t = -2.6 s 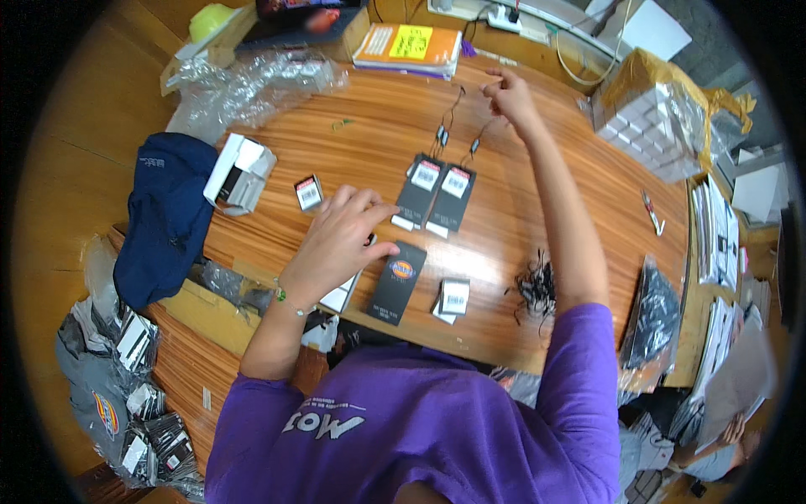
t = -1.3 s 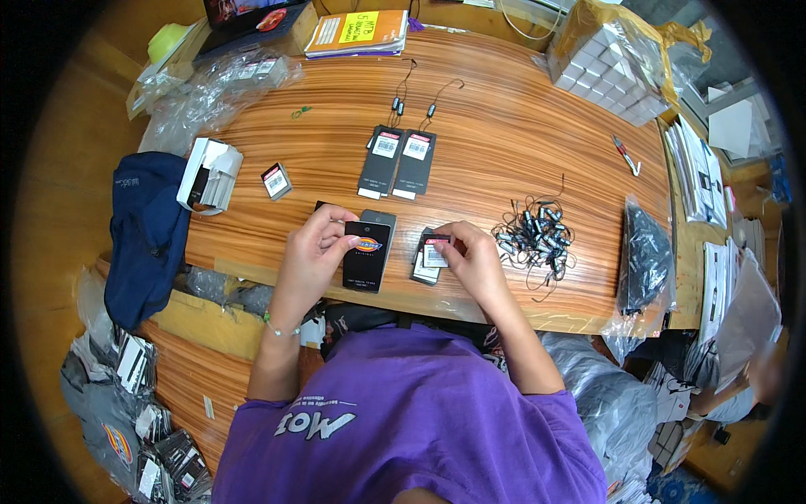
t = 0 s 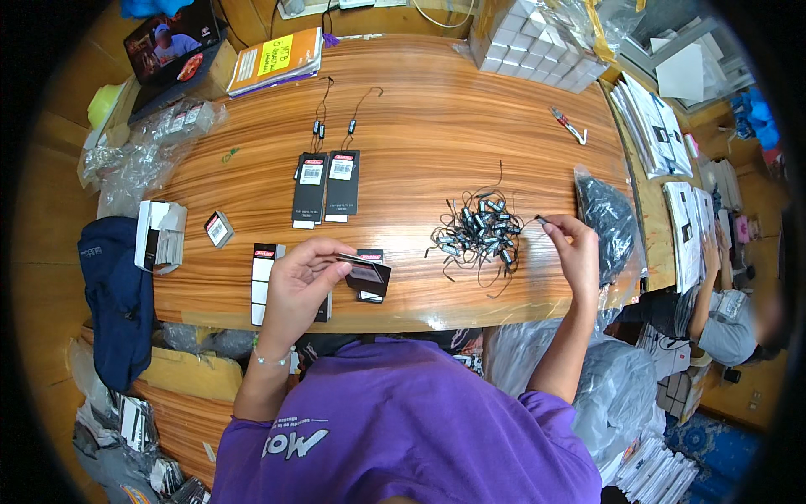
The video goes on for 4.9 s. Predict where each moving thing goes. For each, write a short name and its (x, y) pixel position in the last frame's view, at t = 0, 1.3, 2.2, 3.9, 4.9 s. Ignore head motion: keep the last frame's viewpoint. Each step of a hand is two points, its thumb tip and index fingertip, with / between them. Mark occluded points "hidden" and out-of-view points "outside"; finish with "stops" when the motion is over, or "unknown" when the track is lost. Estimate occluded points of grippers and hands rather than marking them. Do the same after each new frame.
black Dickies hang tag: (368, 277) (431, 290) (406, 226) (433, 244) (386, 235)
small barcode tag: (365, 270) (436, 285) (409, 216) hidden (385, 227)
black string with plastic seal: (543, 220) (523, 205) (458, 237) (470, 221) (435, 213)
left hand: (346, 268)/(348, 250) (439, 264)/(446, 254) (408, 212)/(406, 201) (331, 244)/(327, 213) (388, 223)/(385, 208)
right hand: (547, 227)/(547, 222) (574, 183)/(566, 181) (432, 218)/(437, 220) (517, 200)/(510, 196) (433, 227)/(438, 203)

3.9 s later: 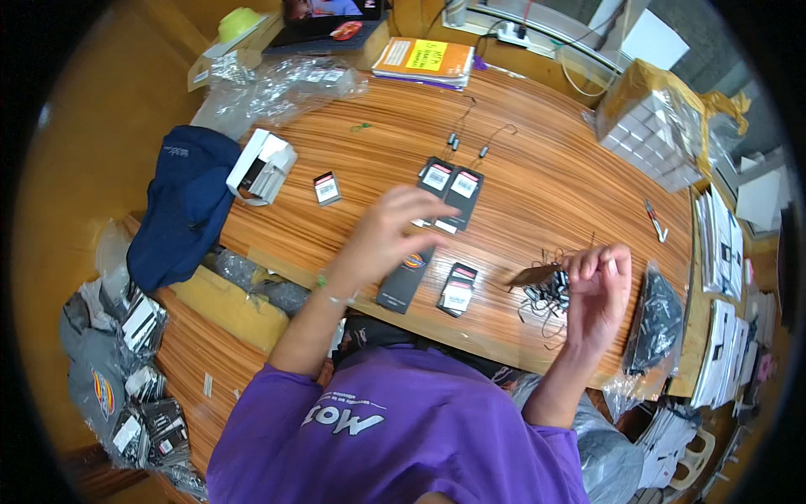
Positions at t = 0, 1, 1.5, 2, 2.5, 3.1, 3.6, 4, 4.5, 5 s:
black Dickies hang tag: (534, 275) (500, 253) (535, 252) hidden hidden (539, 267) (528, 245) (523, 254) (523, 261) (530, 261)
small barcode tag: hidden (509, 244) hidden hidden hidden hidden (518, 240) (521, 239) (531, 253) (527, 254)
black string with plastic seal: (573, 266) (544, 250) (556, 254) (552, 251) (563, 261) (573, 255) (579, 231) (608, 247) (562, 245) (549, 247)
long tag with white panels: (358, 254) (358, 254) (358, 254) hidden hidden hidden (508, 270) hidden hidden hidden
left hand: (445, 242)/(452, 214) (507, 243)/(508, 230) (530, 257)/(535, 243) (537, 257)/(543, 248) (539, 265)/(556, 260) (525, 236)/(531, 231) (534, 242)/(538, 218) (537, 255)/(534, 234) (535, 234)/(536, 224) (533, 232)/(534, 226)
right hand: (614, 262)/(609, 257) (538, 260)/(550, 242) (547, 259)/(561, 240) (551, 252)/(565, 233) (576, 241)/(573, 239) (615, 241)/(607, 236) (625, 236)/(619, 228) (645, 253)/(639, 245) (559, 249)/(569, 230) (549, 251)/(562, 233)

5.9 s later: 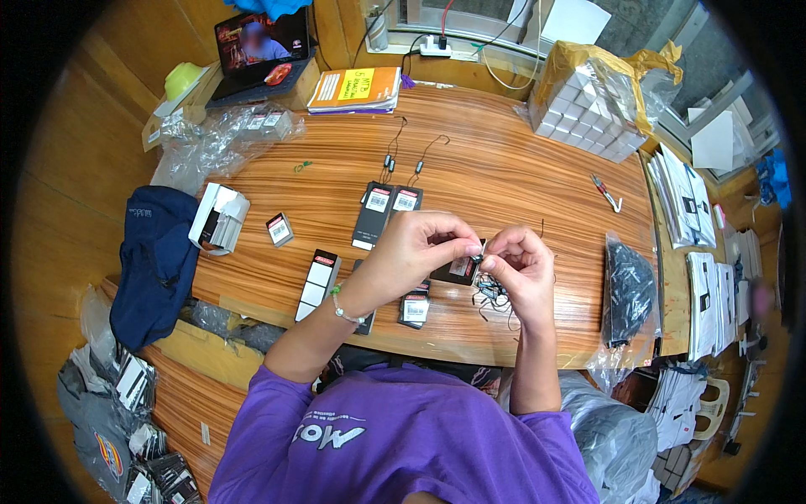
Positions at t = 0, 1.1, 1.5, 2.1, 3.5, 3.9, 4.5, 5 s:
black Dickies hang tag: (456, 267) (481, 247) (470, 242) (438, 277) (460, 249) (469, 241) (462, 259) (465, 243)
small barcode tag: (461, 265) (478, 248) (489, 234) hidden hidden (469, 225) stops
black string with plastic seal: (479, 258) (515, 220) (527, 214) (511, 219) (526, 220) (519, 214) (510, 212) (504, 214)
long tag with white panels: hidden hidden hidden (470, 288) (458, 255) (468, 253) (481, 250) (491, 248)
left hand: (473, 248)/(477, 249) (497, 278)/(484, 243) (485, 272)/(480, 240) (477, 243)/(501, 226) (487, 237)/(485, 222) (495, 266)/(484, 225) (480, 243)/(485, 211) (458, 232)/(480, 213)
right hand: (480, 259)/(491, 247) (519, 227)/(515, 220) (530, 218)/(527, 213) (508, 228)/(513, 227) (528, 225)/(522, 220) (520, 219)/(516, 213) (509, 216)/(511, 216) (500, 220)/(507, 216)

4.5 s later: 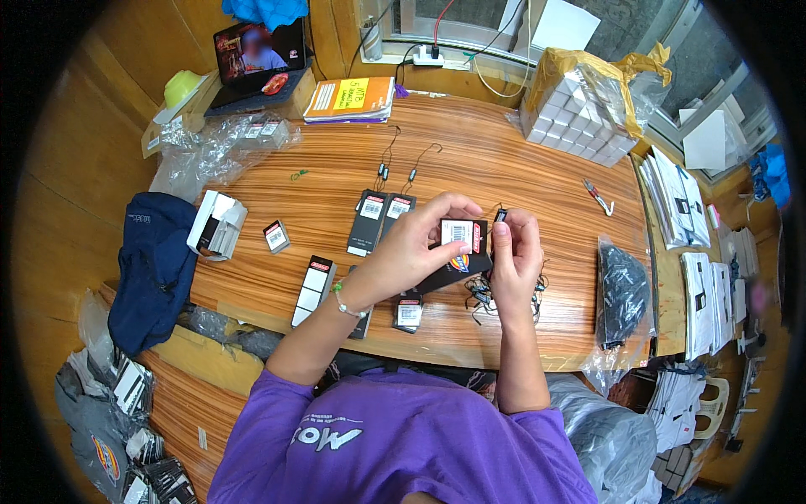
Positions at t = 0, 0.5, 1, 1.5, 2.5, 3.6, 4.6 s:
black Dickies hang tag: (453, 262) (456, 247) (458, 231) (426, 253) (457, 240) (459, 253) (415, 247)
small barcode tag: (461, 236) (460, 232) (460, 228) (441, 239) (458, 237) (458, 249) hidden
black string with plastic seal: (500, 217) (494, 218) (506, 211) (474, 223) (497, 202) (500, 197) (483, 169)
long tag with white panels: (472, 254) (481, 252) (480, 283) (483, 285) hidden hidden hidden
left hand: (470, 247)/(475, 216) (449, 236)/(470, 217) (444, 233)/(466, 215) (432, 237)/(462, 223) (466, 242)/(463, 228) (482, 265)/(470, 227) (425, 217)/(448, 204)
right hand: (499, 221)/(501, 221) (490, 224)/(497, 220) (503, 215)/(501, 213) (475, 229)/(478, 220) (496, 207)/(494, 206) (499, 199)/(508, 182) (482, 170)/(486, 152)

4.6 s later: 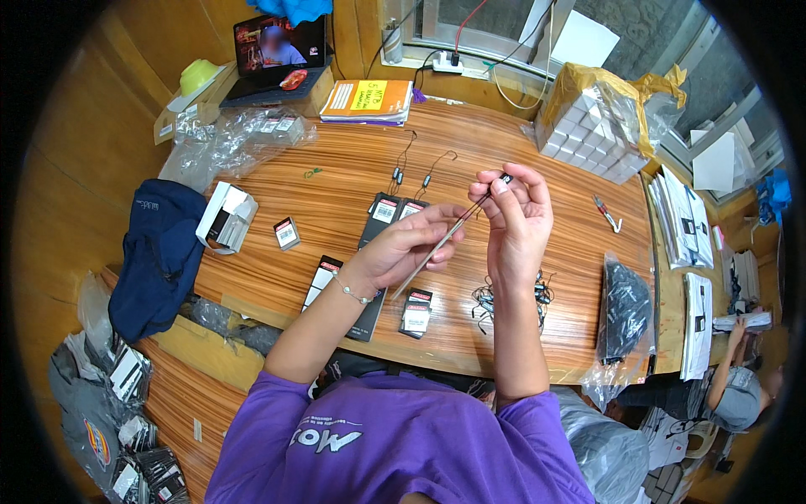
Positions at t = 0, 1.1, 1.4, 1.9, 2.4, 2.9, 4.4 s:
black Dickies hang tag: (432, 255) (427, 247) (403, 220) (410, 226) stops
small barcode tag: hidden (435, 230) (411, 199) (415, 209) stops
black string with plastic seal: (502, 181) (478, 184) (437, 162) (431, 171) (428, 181) stops
black Dickies hang tag: (364, 315) (364, 315) (364, 315) (364, 315) (364, 315) (364, 315) (388, 318)
left hand: (442, 225)/(464, 213) (441, 219)/(449, 199) (416, 191)/(418, 179) (417, 209)/(415, 197) (400, 206)/(395, 182) (359, 306)/(360, 255) (382, 303)/(384, 285)
right hand: (501, 182)/(506, 165) (492, 168)/(494, 151) (465, 117)/(462, 111) (459, 111)/(455, 107) (437, 132)/(435, 130) (455, 131)/(458, 127) (416, 311)/(424, 298)

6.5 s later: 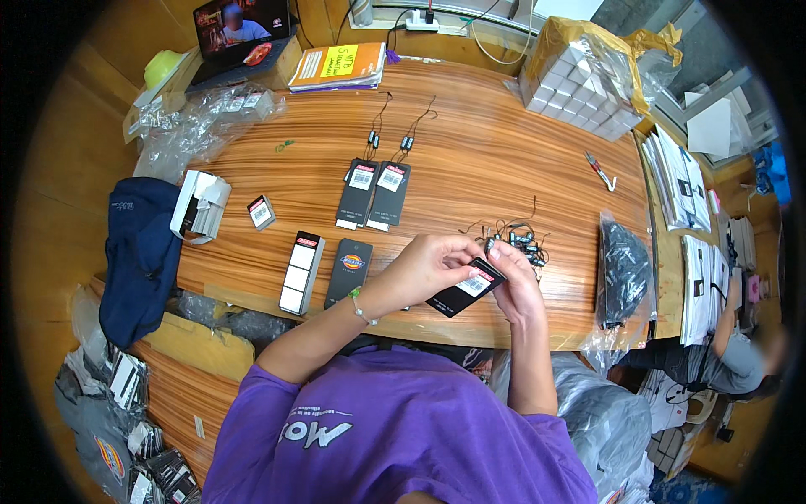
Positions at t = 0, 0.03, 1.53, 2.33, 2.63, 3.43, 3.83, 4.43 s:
black Dickies hang tag: (461, 290) (461, 288) (451, 231) (464, 217) (467, 218) (460, 228) (462, 229) (443, 216)
small barcode tag: (475, 281) (475, 279) (458, 222) (465, 216) (470, 216) (467, 222) (469, 223) hidden
black string with plastic seal: (490, 244) (490, 243) (487, 244) hidden hidden (489, 233) (485, 231) (499, 223)
left hand: (477, 273)/(483, 262) (478, 272)/(482, 262) (450, 219)/(450, 209) (455, 225)/(457, 215) (457, 226)/(459, 215) (454, 227)/(458, 219) (454, 231)/(457, 220) (456, 241)/(467, 234)
right hand: (493, 249)/(482, 255) (493, 247)/(483, 250) (470, 231)/(472, 236) (465, 224)/(459, 232) (466, 227)/(465, 233) (464, 227)/(469, 221) (465, 226)/(467, 223) (531, 200)/(525, 203)

